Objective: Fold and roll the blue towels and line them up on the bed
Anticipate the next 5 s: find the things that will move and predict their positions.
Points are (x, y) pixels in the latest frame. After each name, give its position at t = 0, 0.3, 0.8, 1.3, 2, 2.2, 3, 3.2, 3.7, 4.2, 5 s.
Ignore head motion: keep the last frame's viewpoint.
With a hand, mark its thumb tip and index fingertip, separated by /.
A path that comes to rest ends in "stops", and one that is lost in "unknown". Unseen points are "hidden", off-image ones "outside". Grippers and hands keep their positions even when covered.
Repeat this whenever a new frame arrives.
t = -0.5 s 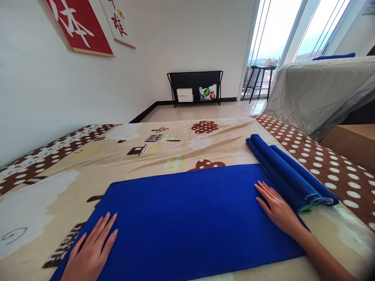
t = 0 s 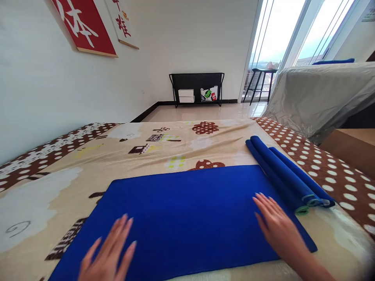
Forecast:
left hand: (129, 248)/(131, 222) (188, 184)/(189, 174) (190, 186)/(190, 174) (190, 185)/(190, 175) (193, 187)/(194, 174) stops
right hand: (253, 213)/(248, 197) (190, 181)/(186, 171) (193, 183)/(191, 173) (195, 182)/(194, 173) stops

